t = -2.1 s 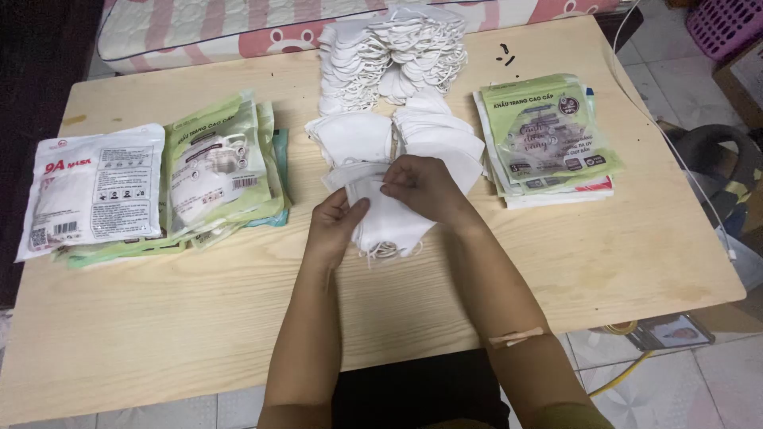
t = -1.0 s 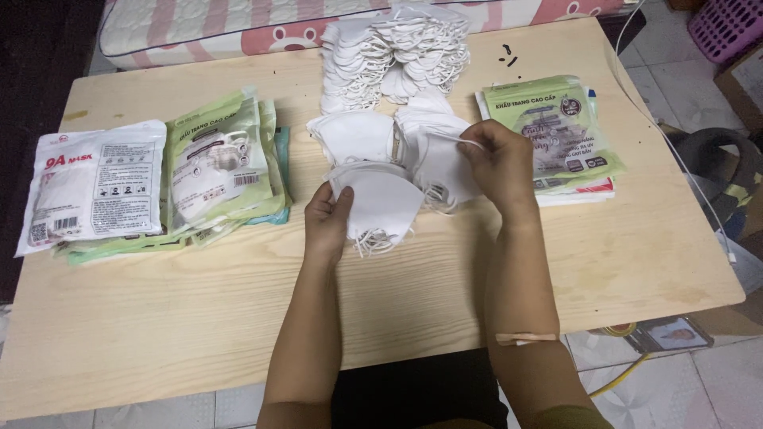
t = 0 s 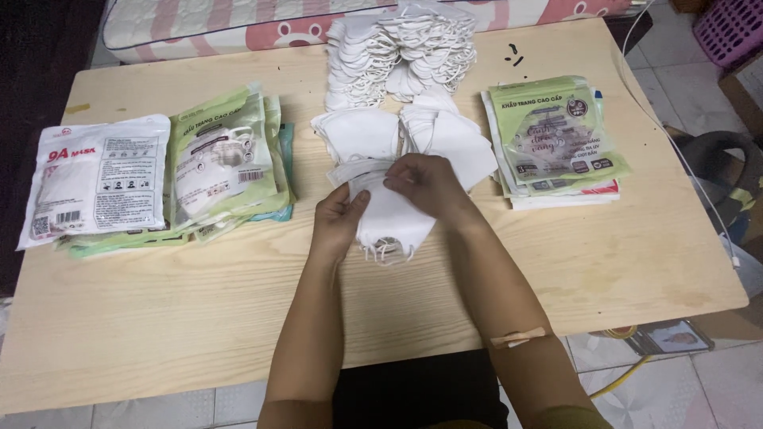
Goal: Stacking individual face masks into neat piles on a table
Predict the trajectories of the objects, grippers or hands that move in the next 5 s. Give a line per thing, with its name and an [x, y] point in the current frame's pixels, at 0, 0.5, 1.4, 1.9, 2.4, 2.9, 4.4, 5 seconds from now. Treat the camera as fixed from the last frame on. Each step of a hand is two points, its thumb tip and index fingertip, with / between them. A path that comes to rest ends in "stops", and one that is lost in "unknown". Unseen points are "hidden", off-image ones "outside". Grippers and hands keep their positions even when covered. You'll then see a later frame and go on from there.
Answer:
white face mask: [460, 145] [447, 154] [402, 209] [397, 209] [403, 212] [390, 212] [392, 203] hidden
right hand: [388, 185]/[388, 174] [451, 162]/[470, 124] [405, 194]/[404, 173] [395, 192]/[399, 176] [399, 191]/[401, 172] [386, 189]/[390, 176] [395, 189]/[396, 172] [446, 164]/[462, 130]

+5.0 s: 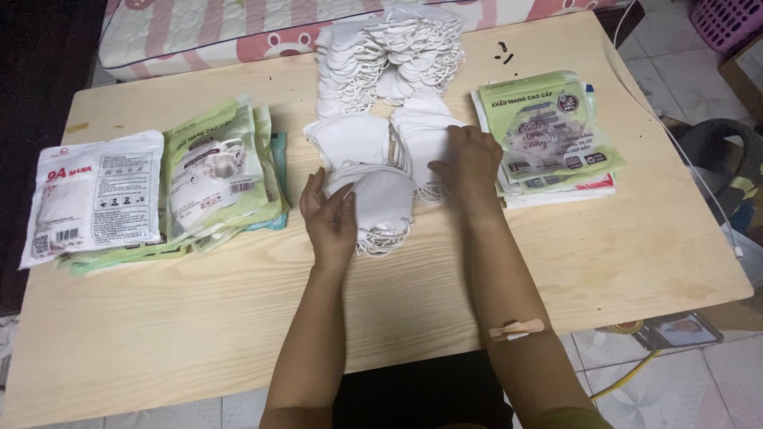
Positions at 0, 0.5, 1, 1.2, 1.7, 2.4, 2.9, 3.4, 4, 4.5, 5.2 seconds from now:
white face mask: [427, 150] [433, 153] [394, 207] [389, 209] [385, 202] [385, 211] hidden hidden hidden hidden hidden
white face mask: hidden hidden hidden hidden hidden [437, 138] [427, 149] [432, 156] [397, 202] [386, 210] [379, 209]
left hand: [350, 196]/[351, 187] [342, 193]/[343, 186] [341, 194]/[348, 187] [346, 196]/[353, 191] [350, 197]/[355, 189] [357, 197]/[358, 183] [335, 192]/[337, 180] [337, 190]/[341, 182] [341, 191]/[348, 183] stops
right hand: [435, 165]/[449, 130] [449, 142]/[457, 135] [402, 188]/[401, 169] [398, 186]/[398, 172] [396, 180]/[398, 169] [390, 185]/[394, 178] [435, 163]/[450, 125] [445, 138]/[449, 134] [406, 176]/[405, 162] [399, 184]/[396, 173] [392, 182]/[390, 173]

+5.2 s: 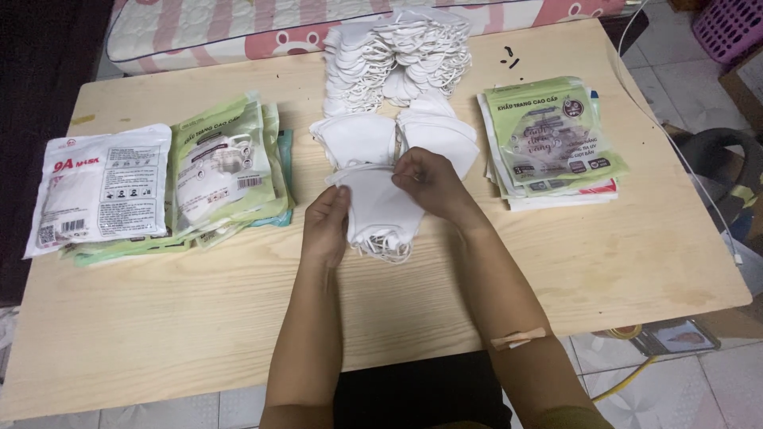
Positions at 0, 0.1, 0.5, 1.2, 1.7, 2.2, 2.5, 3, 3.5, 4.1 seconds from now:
stack of white face masks: [380, 207] [380, 207] [336, 201] [348, 209] [383, 210] [386, 213] [384, 212] [376, 220] [375, 214] [376, 212]
small bundle of white face masks: hidden hidden [387, 209] [407, 168] [399, 154] [372, 153] stops
white face mask: hidden hidden hidden hidden hidden [407, 156] [417, 146] [388, 188] [381, 194] [390, 202]
left hand: [345, 188]/[354, 180] [355, 192]/[356, 182] [299, 187]/[303, 174] [311, 193]/[313, 180] [355, 191]/[357, 183] [360, 194]/[361, 185] [358, 193]/[359, 183] [351, 189]/[357, 183] [338, 187]/[347, 179] [347, 189]/[352, 179]
right hand: [397, 181]/[396, 172] [392, 183]/[392, 173] [379, 211]/[385, 166] [409, 180]/[420, 142] [414, 156]/[420, 146] [422, 147]/[423, 137] [445, 132]/[445, 129] [406, 165]/[409, 150] [398, 172]/[400, 164] [402, 178]/[403, 167]

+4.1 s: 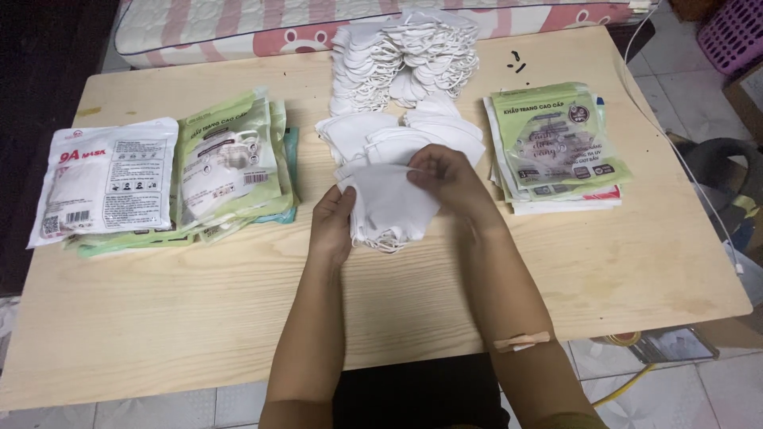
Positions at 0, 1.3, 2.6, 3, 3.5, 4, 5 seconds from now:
white face mask: hidden [421, 155] [390, 226] hidden hidden hidden hidden
white face mask: hidden hidden [407, 164] [425, 148] [403, 205] [393, 204] [389, 208]
left hand: [353, 189]/[359, 179] [358, 199]/[368, 188] [358, 200]/[362, 198] [357, 196]/[363, 192] [350, 186]/[361, 188] stops
right hand: [409, 179]/[410, 168] [442, 139]/[447, 138] [421, 175]/[426, 159] [449, 139]/[461, 134] [420, 181]/[417, 163] [406, 185]/[404, 172] [398, 187]/[396, 177]

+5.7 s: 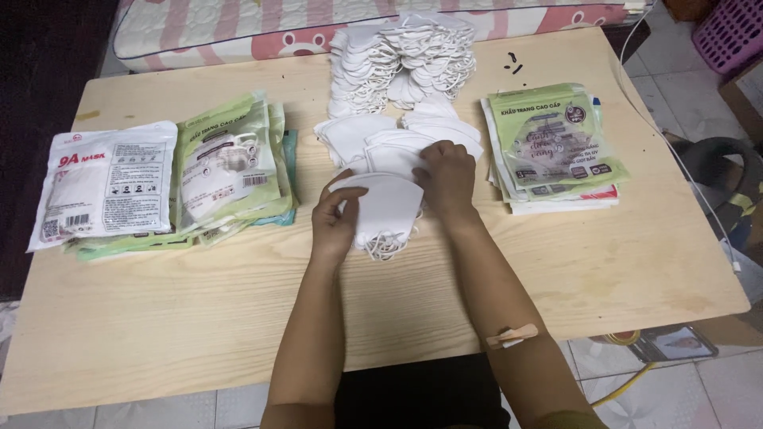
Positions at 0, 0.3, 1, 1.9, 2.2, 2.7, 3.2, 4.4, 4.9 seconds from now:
stack of white face masks: [384, 209] [384, 208] [382, 210] [380, 208] [380, 208] [375, 210] [382, 210] [389, 208] [335, 209]
white face mask: [403, 158] [412, 154] [384, 200] hidden hidden hidden hidden hidden hidden
white face mask: hidden hidden hidden [408, 158] [441, 132] [389, 197] [396, 204] [392, 209] hidden
left hand: [357, 196]/[365, 188] [357, 202]/[364, 190] [348, 188]/[358, 187] [349, 190]/[352, 185] [348, 189]/[353, 187] [338, 186]/[351, 186] [358, 192]/[362, 182] [355, 192]/[360, 182] [302, 192]/[310, 185]
right hand: [417, 172]/[423, 157] [431, 142]/[439, 145] [393, 181]/[398, 172] [424, 151]/[431, 145] [475, 127]/[488, 122] [407, 172]/[414, 160] [412, 182]/[418, 169] [404, 190]/[405, 179] [390, 204]/[394, 169]

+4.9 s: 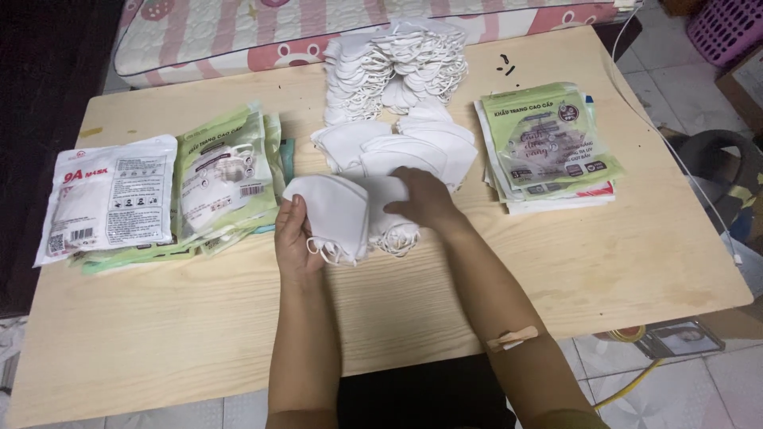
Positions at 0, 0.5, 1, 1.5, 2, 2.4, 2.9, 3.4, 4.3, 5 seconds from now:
stack of white face masks: [331, 214] [367, 209] [356, 209] [373, 214] [373, 213] [375, 215] [363, 216] [355, 209] [367, 211] [369, 213]
small bundle of white face masks: [391, 210] [399, 168] [370, 155] stops
white face mask: hidden hidden [396, 200] [380, 210] hidden hidden hidden hidden hidden hidden
white face mask: hidden hidden hidden hidden [408, 169] [428, 157] [415, 206] [419, 182] [422, 198] [419, 181]
left hand: [298, 198]/[306, 191] [329, 194]/[331, 183] [338, 197]/[343, 186] [349, 197]/[352, 186] [339, 195]/[343, 184] [340, 197]/[346, 188] [348, 196]/[354, 187] [324, 196]/[329, 186] [342, 198]/[346, 186] [329, 196]/[333, 187]
right hand: [386, 208]/[389, 173] [417, 163]/[418, 144] [400, 181]/[404, 163] [378, 190]/[382, 182] [419, 167]/[423, 153] [444, 148]/[455, 133] [424, 181]/[433, 162] [432, 149]/[440, 145] [382, 184]/[381, 175] [427, 164]/[430, 155]

